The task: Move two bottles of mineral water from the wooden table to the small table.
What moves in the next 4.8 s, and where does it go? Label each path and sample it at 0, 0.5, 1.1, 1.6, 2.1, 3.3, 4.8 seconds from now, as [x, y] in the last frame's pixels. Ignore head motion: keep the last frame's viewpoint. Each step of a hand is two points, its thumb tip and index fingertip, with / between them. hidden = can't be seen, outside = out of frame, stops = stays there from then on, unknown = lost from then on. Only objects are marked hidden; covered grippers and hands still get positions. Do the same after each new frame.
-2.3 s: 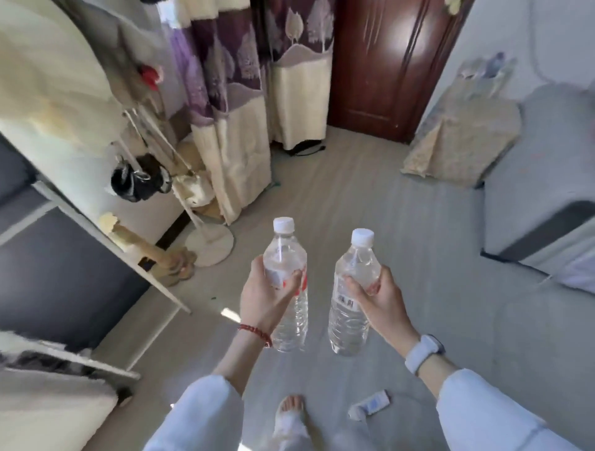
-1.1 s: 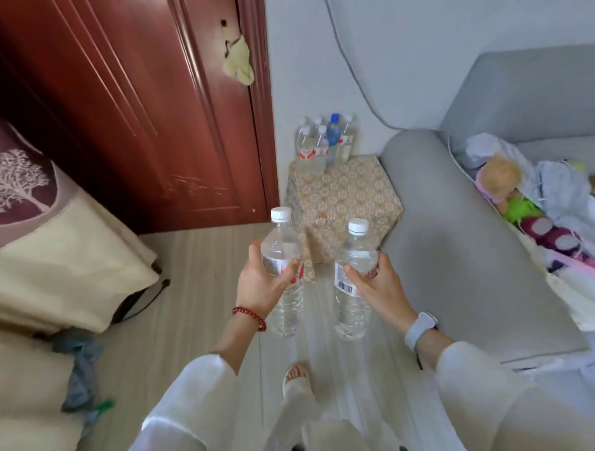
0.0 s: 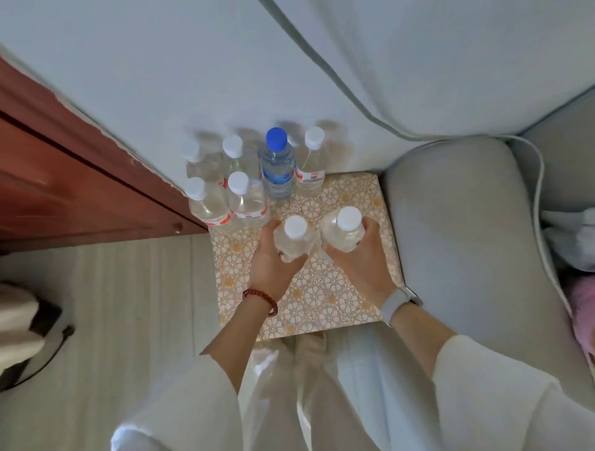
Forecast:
clear water bottle with white cap: [293, 240] [293, 222] [296, 190] [290, 175] [293, 177] hidden hidden
clear water bottle with white cap: [341, 232] [341, 222] [328, 193] [316, 172] [318, 173] hidden hidden
left hand: [307, 255]/[280, 220] [300, 239]/[286, 209] [282, 222]/[286, 196] [274, 208]/[286, 180] [278, 208]/[284, 178] unknown
right hand: [320, 245]/[352, 216] [332, 234]/[344, 199] [322, 203]/[333, 187] [312, 188]/[323, 173] [314, 184]/[321, 162] unknown

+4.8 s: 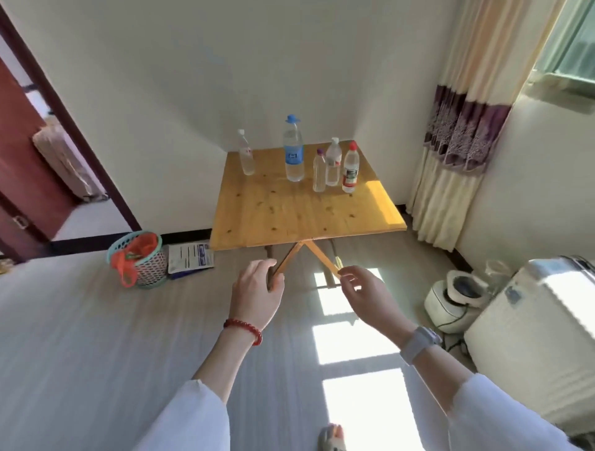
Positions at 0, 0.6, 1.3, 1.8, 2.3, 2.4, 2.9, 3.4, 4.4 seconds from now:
clear bottle with purple cap: [319, 172] [319, 172] [320, 168] [328, 177] [405, 294] [436, 360] hidden hidden hidden
water bottle with red cap and red label: [351, 169] [351, 169] [350, 168] [355, 186] [414, 338] [437, 439] hidden hidden hidden
left hand: [278, 277]/[275, 266] [301, 172]/[294, 164] [323, 172]/[322, 162] [334, 169]/[334, 175] [418, 298]/[432, 285] [454, 379]/[479, 363] unknown
right hand: [342, 281]/[338, 276] [336, 173]/[345, 170] [343, 168]/[358, 166] [351, 181]/[363, 182] [421, 316]/[442, 342] [452, 421]/outside unknown

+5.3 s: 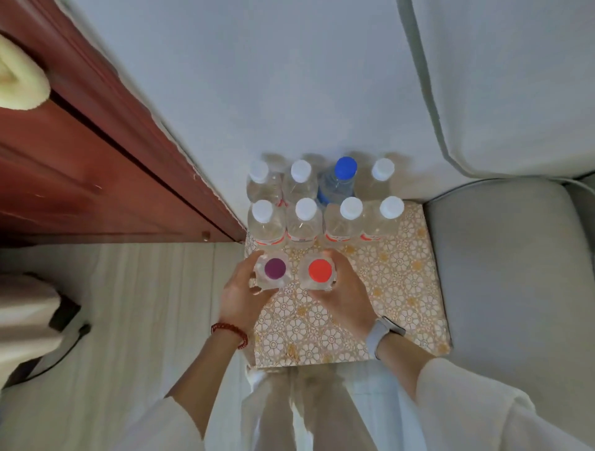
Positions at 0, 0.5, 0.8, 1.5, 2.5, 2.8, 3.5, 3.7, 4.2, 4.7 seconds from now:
clear bottle with purple cap: [271, 272] [261, 266] [268, 261] [269, 261] hidden hidden hidden hidden hidden hidden
water bottle with red cap and red label: [317, 273] [313, 268] stops
left hand: [278, 288]/[264, 252] [273, 283]/[264, 246] [277, 277]/[265, 244] [278, 282]/[251, 245] unknown
right hand: [304, 286]/[315, 255] [295, 280]/[316, 244] [291, 275]/[310, 240] [304, 287]/[329, 240] unknown

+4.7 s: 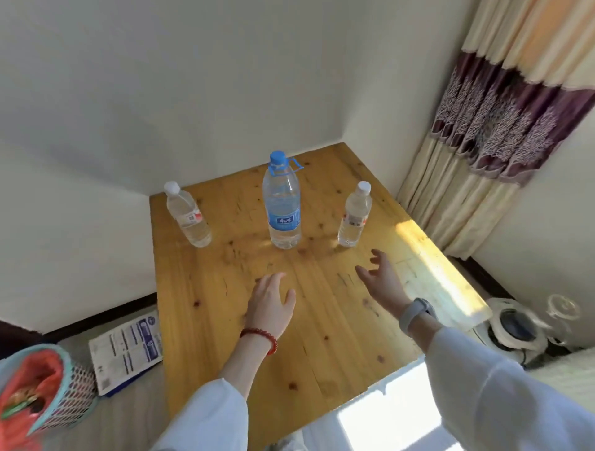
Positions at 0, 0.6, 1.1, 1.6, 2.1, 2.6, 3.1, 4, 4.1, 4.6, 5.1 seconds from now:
clear water bottle with white cap: [354, 216] [352, 216] [264, 258] [245, 259] [336, 341] hidden hidden hidden hidden hidden hidden
clear water bottle with white cap: [189, 216] [189, 216] [189, 216] [192, 216] [292, 310] outside hidden hidden hidden hidden hidden
left hand: [292, 288]/[284, 272] [288, 267]/[280, 255] [200, 243]/[176, 230] [203, 216]/[186, 204] [307, 313]/[299, 288] outside unknown
right hand: [353, 267]/[371, 251] [340, 219]/[360, 205] [250, 265]/[266, 242] [225, 264]/[248, 242] [322, 329]/[349, 317] unknown

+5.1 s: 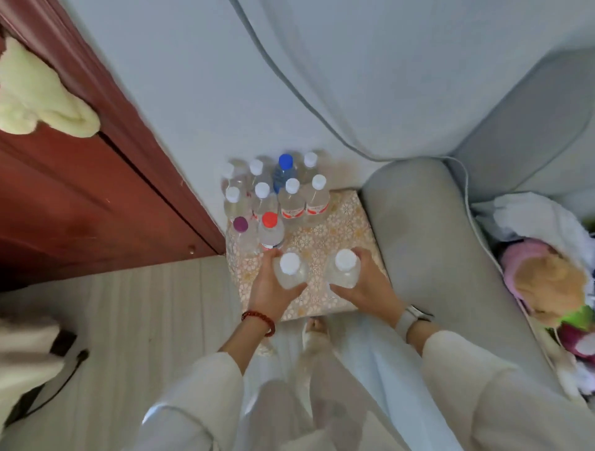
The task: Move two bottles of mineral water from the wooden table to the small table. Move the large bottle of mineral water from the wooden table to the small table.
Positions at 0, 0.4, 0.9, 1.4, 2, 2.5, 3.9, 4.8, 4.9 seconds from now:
clear water bottle with white cap: [343, 272] [337, 226] [337, 217] [327, 208] [322, 203] hidden hidden hidden hidden
clear water bottle with white cap: [289, 272] [312, 235] [314, 225] [307, 212] [307, 206] hidden hidden hidden hidden
left hand: [307, 284]/[282, 253] [320, 250]/[303, 229] [316, 240]/[307, 223] [299, 242]/[294, 223] [300, 234]/[297, 213] [238, 213]/[228, 203] unknown
right hand: [329, 285]/[347, 250] [335, 245]/[336, 219] [337, 233]/[336, 216] [329, 220]/[326, 210] [324, 220]/[321, 203] [274, 196]/[273, 196] unknown

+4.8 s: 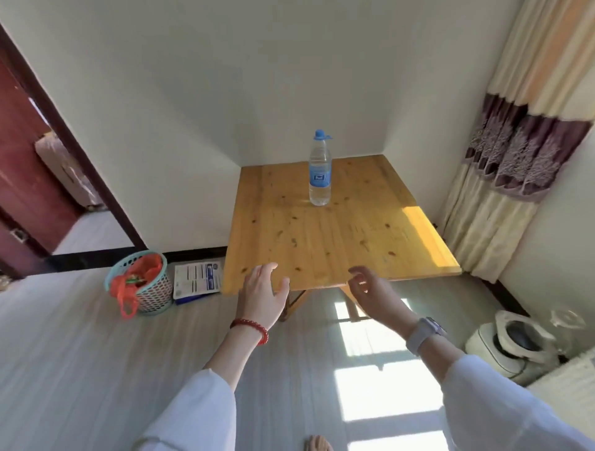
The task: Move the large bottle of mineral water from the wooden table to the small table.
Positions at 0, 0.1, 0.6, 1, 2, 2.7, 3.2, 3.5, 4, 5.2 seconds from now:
large water bottle with blue cap and handle: [320, 170] [320, 170] [320, 170] [322, 167] [362, 226] outside hidden hidden hidden hidden
left hand: [285, 273]/[276, 260] [284, 245]/[276, 234] [299, 183]/[291, 177] [317, 162]/[314, 160] [363, 215]/[363, 204] outside unknown
right hand: [350, 277]/[348, 268] [344, 251]/[345, 244] [327, 196]/[337, 187] [320, 174]/[330, 168] [362, 217]/[372, 213] outside unknown

